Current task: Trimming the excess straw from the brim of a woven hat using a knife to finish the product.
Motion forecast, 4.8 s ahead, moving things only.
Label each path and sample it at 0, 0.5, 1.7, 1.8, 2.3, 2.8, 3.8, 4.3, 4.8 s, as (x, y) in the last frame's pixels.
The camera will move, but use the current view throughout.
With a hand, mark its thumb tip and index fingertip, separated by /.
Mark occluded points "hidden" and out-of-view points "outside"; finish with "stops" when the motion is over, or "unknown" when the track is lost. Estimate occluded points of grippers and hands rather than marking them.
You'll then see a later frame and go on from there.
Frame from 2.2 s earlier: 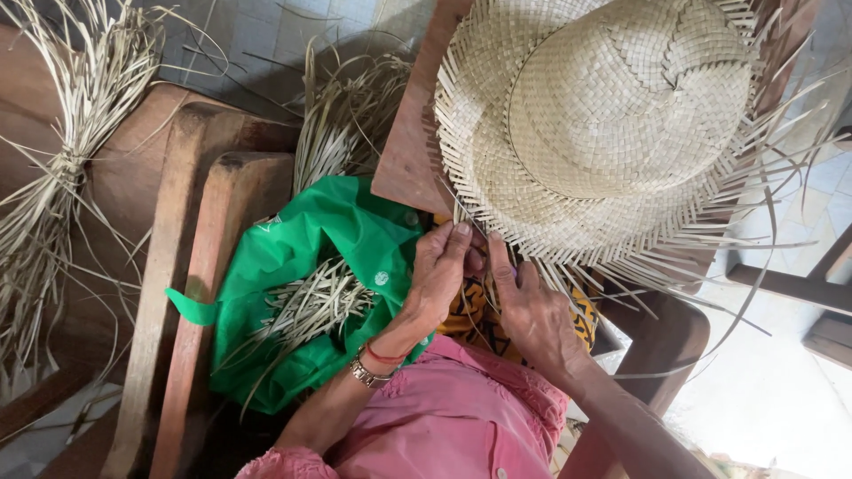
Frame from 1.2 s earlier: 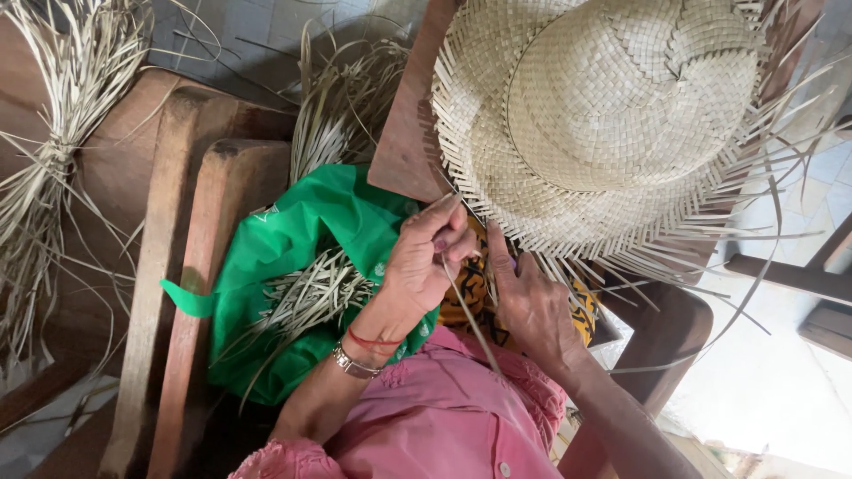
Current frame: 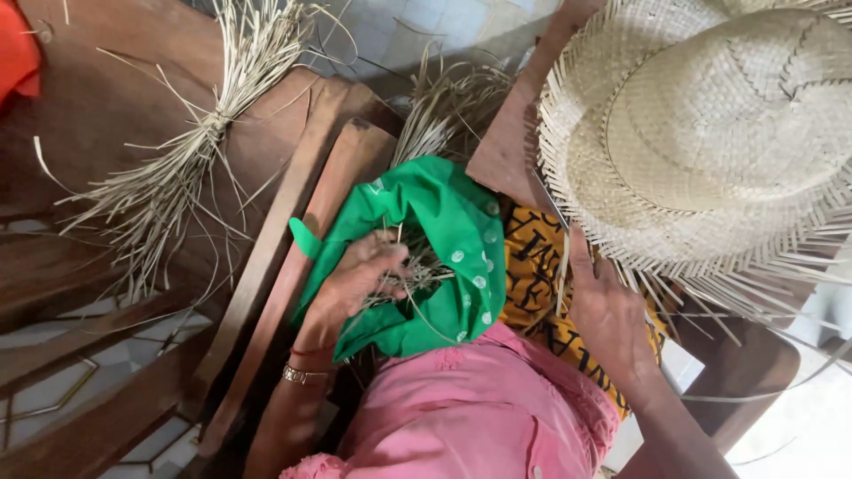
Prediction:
woven straw hat: (706, 130) (706, 130) (707, 128) (687, 121) (680, 128) stops
knife with purple handle: (570, 232) (565, 229) (637, 262) (624, 265) (586, 256) (583, 254) stops
small bunch of straw trimmings: hidden hidden (573, 267) (561, 257) (551, 253) (551, 251) (551, 246) (547, 260) (547, 259)
left hand: (402, 249)/(401, 244) (383, 280)/(402, 249) (595, 247)/(585, 251) (579, 239)/(577, 244) (560, 244)/(567, 250) (557, 238)/(564, 253) (557, 238)/(569, 254) (556, 230)/(562, 250) (553, 230)/(557, 249)
right hand: (596, 281)/(578, 224) (592, 278)/(575, 225) (638, 289)/(642, 264) (635, 289)/(630, 260) (626, 289)/(594, 252) (620, 290)/(589, 248) (616, 290)/(586, 246) stops

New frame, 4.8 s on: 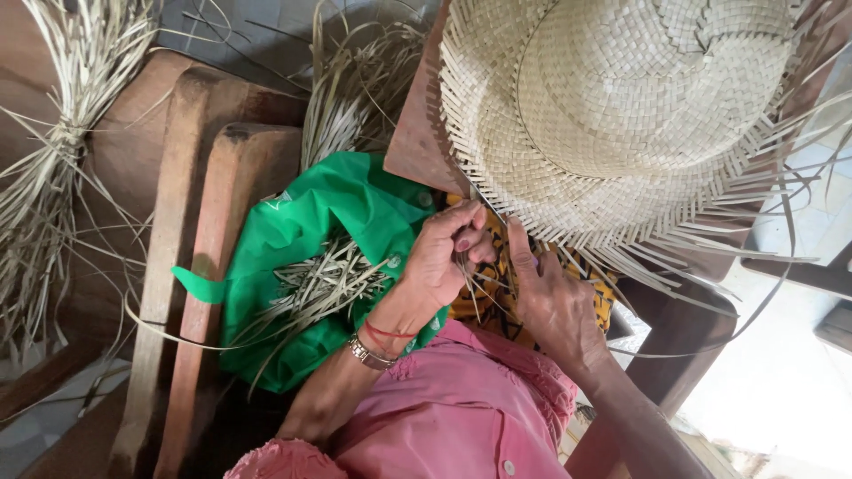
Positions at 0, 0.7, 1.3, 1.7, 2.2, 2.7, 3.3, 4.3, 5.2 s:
knife with purple handle: (506, 224) (506, 220) (498, 214) (498, 213) (495, 212) (498, 208) (520, 242) (622, 249) (609, 258)
small bunch of straw trimmings: (470, 234) (475, 216) (475, 219) (471, 230) (471, 222) (319, 226) hidden hidden hidden
long straw strand: (762, 309) (762, 309) (762, 309) (762, 309) (762, 309) (463, 342) (476, 349) (460, 451) (135, 242)
left hand: (477, 203)/(480, 223) (480, 209)/(489, 229) (483, 207)/(491, 225) (477, 199)/(480, 217) (481, 205)/(490, 223) (315, 232)/(340, 254) (423, 318)/(396, 261) (318, 453)/(341, 408) outside
right hand: (542, 267)/(514, 217) (539, 263)/(512, 212) (529, 252)/(505, 206) (528, 253)/(504, 207) (527, 253)/(500, 206) (533, 250)/(505, 208) (535, 263)/(536, 217) (635, 272)/(615, 249) (612, 278)/(583, 286)

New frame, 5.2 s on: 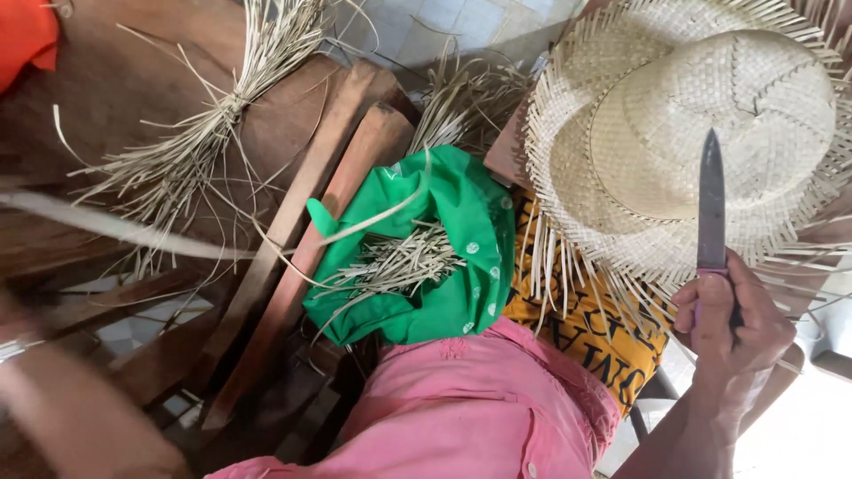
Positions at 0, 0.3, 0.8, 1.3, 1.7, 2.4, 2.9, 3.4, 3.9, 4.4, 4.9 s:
knife with purple handle: (712, 253) (697, 250) (700, 251) (688, 251) (687, 250) (600, 246) (573, 239) (566, 236) (564, 234) stops
long straw strand: (273, 250) (312, 71) (338, 102) stops
small bunch of straw trimmings: hidden hidden hidden hidden (548, 254) (555, 252) (546, 240) (541, 233) (540, 226) stops
left hand: (73, 212)/(60, 228) (188, 180)/(140, 168) (307, 255)/(309, 274) (236, 179)/(144, 177) (536, 222)/(531, 213) (565, 225)/(533, 241) (556, 230)/(563, 227) (560, 243)/(565, 244) (551, 237)/(560, 241) (546, 241)/(559, 246) (544, 236)/(553, 253)
right hand: (717, 269)/(686, 281) (701, 268)/(676, 274) (706, 272)/(688, 264) (694, 272)/(679, 263) (695, 275)/(699, 242) (607, 272)/(608, 233) (586, 271)/(581, 233) (589, 273)/(572, 228) (586, 275)/(569, 226) (583, 273)/(567, 223) (582, 269)/(566, 218)

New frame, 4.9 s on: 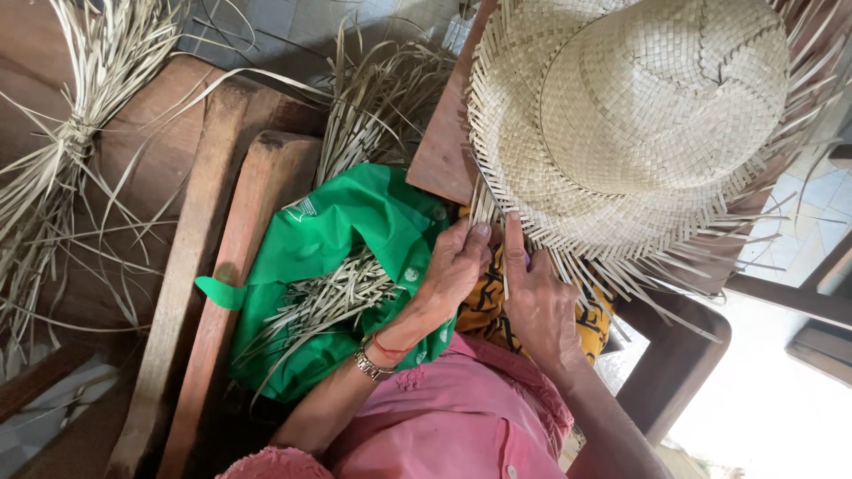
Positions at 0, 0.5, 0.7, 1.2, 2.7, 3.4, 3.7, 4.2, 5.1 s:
knife with purple handle: (507, 221) (504, 218) (503, 217) (502, 219) (504, 200) (493, 191) (494, 187) (492, 180) (589, 237)
small bunch of straw trimmings: (483, 213) (482, 209) (475, 205) (447, 246) (451, 176) (459, 209) (462, 208) (463, 204) hidden
left hand: (487, 224)/(497, 243) (484, 224)/(496, 243) (481, 209)/(486, 230) (430, 268)/(431, 290) (449, 191)/(454, 205) (449, 230)/(453, 239) (452, 231)/(456, 240) (453, 230)/(455, 239) (447, 262)/(445, 228)
right hand: (529, 264)/(513, 210) (525, 265)/(511, 213) (525, 263)/(513, 212) (524, 272)/(510, 212) (524, 249)/(512, 191) (509, 236)/(501, 185) (507, 234)/(504, 181) (507, 226)/(501, 170) (577, 265)/(585, 236)

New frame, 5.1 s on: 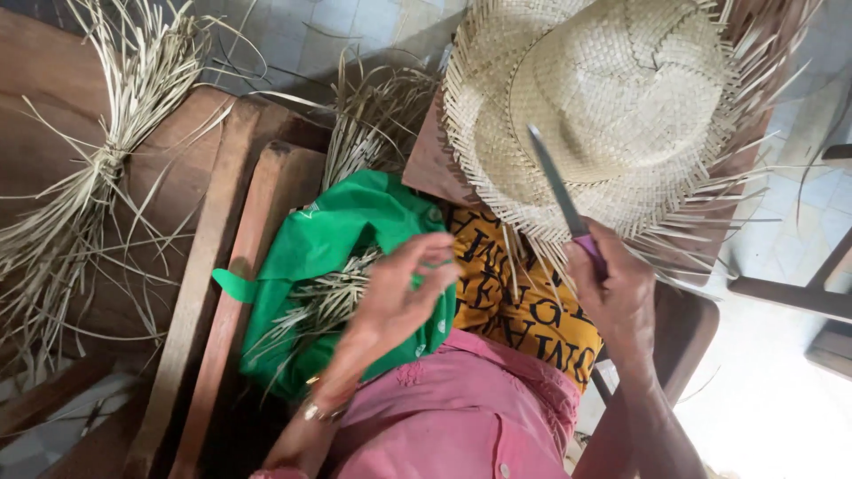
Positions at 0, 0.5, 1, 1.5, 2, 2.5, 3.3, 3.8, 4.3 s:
woven straw hat: (591, 104) (591, 86) (577, 86) stops
knife with purple handle: (575, 224) (584, 228) (521, 224) (510, 218) (496, 208) (495, 207) (492, 203) stops
small bunch of straw trimmings: (513, 253) (503, 234) (476, 220) (473, 221) (467, 220) (468, 216) (469, 212) (466, 218) (467, 211)
left hand: (452, 270)/(446, 241) (517, 224)/(511, 232) (483, 210)/(482, 216) (463, 203)/(484, 216) (470, 207)/(487, 222) (463, 206)/(484, 222) (472, 206)/(482, 226) (466, 191)/(467, 216) (470, 205)/(483, 226)
right hand: (570, 251)/(572, 224) (580, 252)/(589, 230) (557, 260)/(522, 217) (548, 256)/(514, 208) (533, 242)/(502, 196) (529, 244)/(502, 200) (528, 241)/(502, 194) (533, 238)/(501, 188) (524, 238)/(497, 192)

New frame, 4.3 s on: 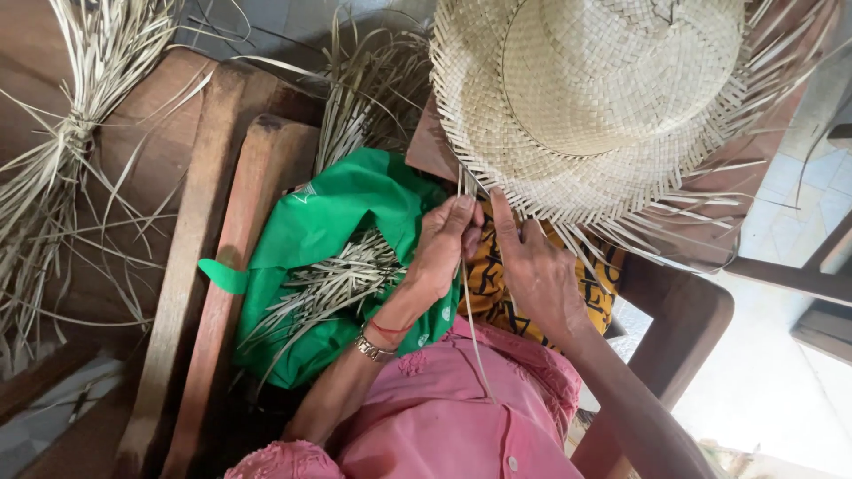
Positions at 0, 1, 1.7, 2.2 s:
small bunch of straw trimmings: (465, 206) (467, 205) (410, 183) (372, 270)
left hand: (467, 199)/(480, 221) (472, 197)/(476, 223) (410, 184)/(419, 225) (360, 245)/(348, 249)

